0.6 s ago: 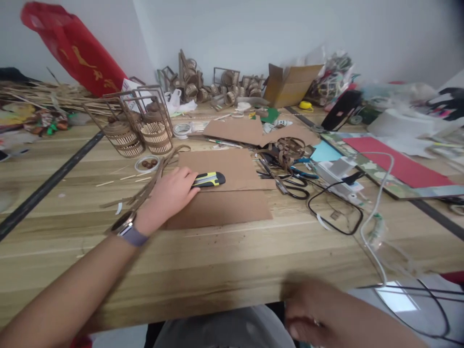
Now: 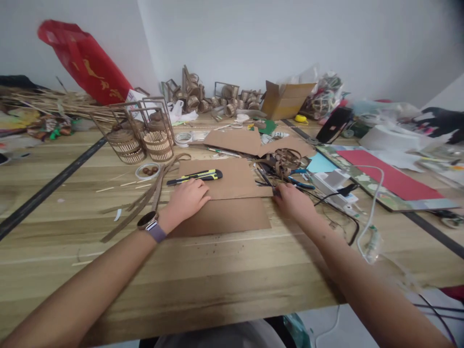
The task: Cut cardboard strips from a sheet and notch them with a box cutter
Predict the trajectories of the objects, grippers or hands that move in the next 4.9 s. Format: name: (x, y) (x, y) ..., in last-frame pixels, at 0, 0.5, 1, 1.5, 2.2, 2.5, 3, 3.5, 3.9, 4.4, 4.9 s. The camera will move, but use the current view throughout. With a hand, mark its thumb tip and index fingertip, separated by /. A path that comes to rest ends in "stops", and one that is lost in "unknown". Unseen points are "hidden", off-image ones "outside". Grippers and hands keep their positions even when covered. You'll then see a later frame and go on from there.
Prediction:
black and clear pen: (267, 179) (276, 195) (250, 200) (251, 201) (257, 191) (258, 193) (257, 193) (258, 195) stops
wide straight cardboard strip: (226, 194) (224, 208) (214, 219) (212, 218) (215, 221) (219, 222) (219, 221) (219, 215) (219, 215) (215, 217) (216, 218)
left hand: (208, 195)/(206, 193) (196, 212)/(203, 208) (184, 222)/(185, 207) (181, 224)/(182, 208) (176, 233)/(184, 223) (185, 242)/(195, 225) (190, 243)/(201, 221) (188, 234)/(200, 216) (193, 226)/(199, 217) (175, 231)/(186, 218) (171, 233)/(183, 221)
right hand: (277, 196)/(275, 195) (286, 200)/(278, 206) (253, 224)/(253, 222) (255, 220)/(253, 219) (256, 216)/(254, 208) (260, 219)/(257, 211) (259, 221)/(257, 212) (258, 217)/(256, 213) (257, 217)/(257, 213) (259, 218)/(257, 214) (261, 219)/(258, 216)

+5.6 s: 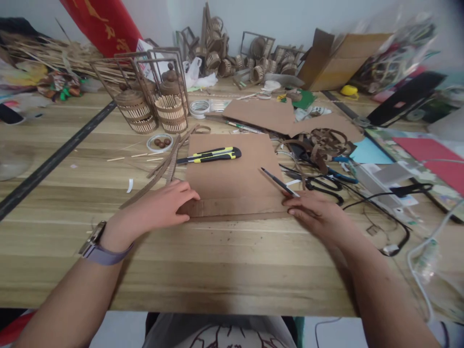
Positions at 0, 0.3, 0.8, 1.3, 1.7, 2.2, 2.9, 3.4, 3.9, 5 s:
left hand: (183, 213)/(197, 203) (183, 213)/(197, 203) (182, 214)/(197, 203) (184, 214)/(198, 202) (184, 214)/(199, 202) (184, 213)/(199, 202) (185, 213)/(199, 202) (184, 213)/(198, 201) (184, 214)/(199, 201) (184, 212)/(206, 203)

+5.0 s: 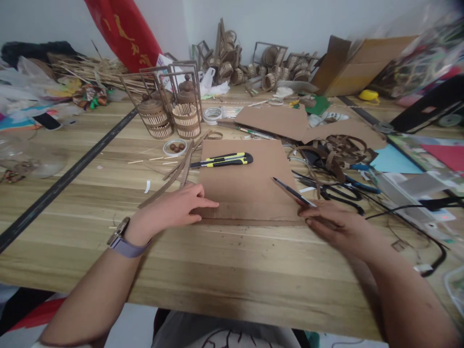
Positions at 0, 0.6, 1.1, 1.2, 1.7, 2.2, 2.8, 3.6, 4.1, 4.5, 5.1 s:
left hand: (196, 215)/(217, 207) (196, 215)/(218, 208) (197, 215)/(218, 208) (197, 215)/(218, 208) (197, 214)/(218, 209) (197, 215)/(217, 209) (208, 210)/(228, 210) (215, 214)/(252, 212) (215, 213)/(251, 212) (214, 213)/(251, 212) (216, 208)/(250, 214)

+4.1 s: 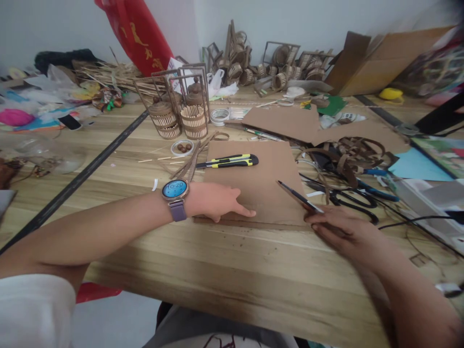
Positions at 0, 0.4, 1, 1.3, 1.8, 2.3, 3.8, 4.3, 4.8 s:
black and clear pen: (307, 202) (307, 202) (307, 201) (366, 210) (322, 200) (332, 219) (321, 221) (317, 233) (299, 223)
right hand: (315, 224)/(307, 224) (315, 226)/(307, 225) (314, 226)/(306, 222) (354, 209)/(345, 203) (311, 192)/(321, 223) (308, 214)/(308, 214) (308, 221)/(305, 224) (305, 229)/(286, 227) (289, 224)/(284, 217)

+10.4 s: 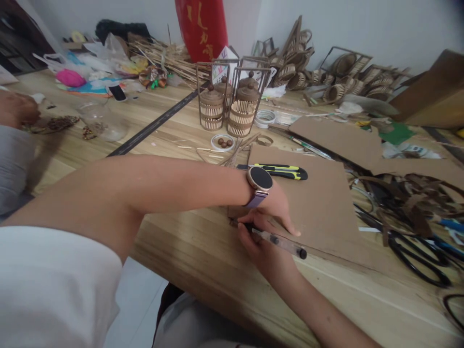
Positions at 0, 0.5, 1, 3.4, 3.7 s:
black and clear pen: (270, 237) (275, 240) (320, 260) (387, 293) (389, 293)
right hand: (243, 223)/(239, 226) (246, 224)/(242, 228) (277, 238)/(275, 244) (349, 259)/(337, 247) (351, 259)/(340, 251)

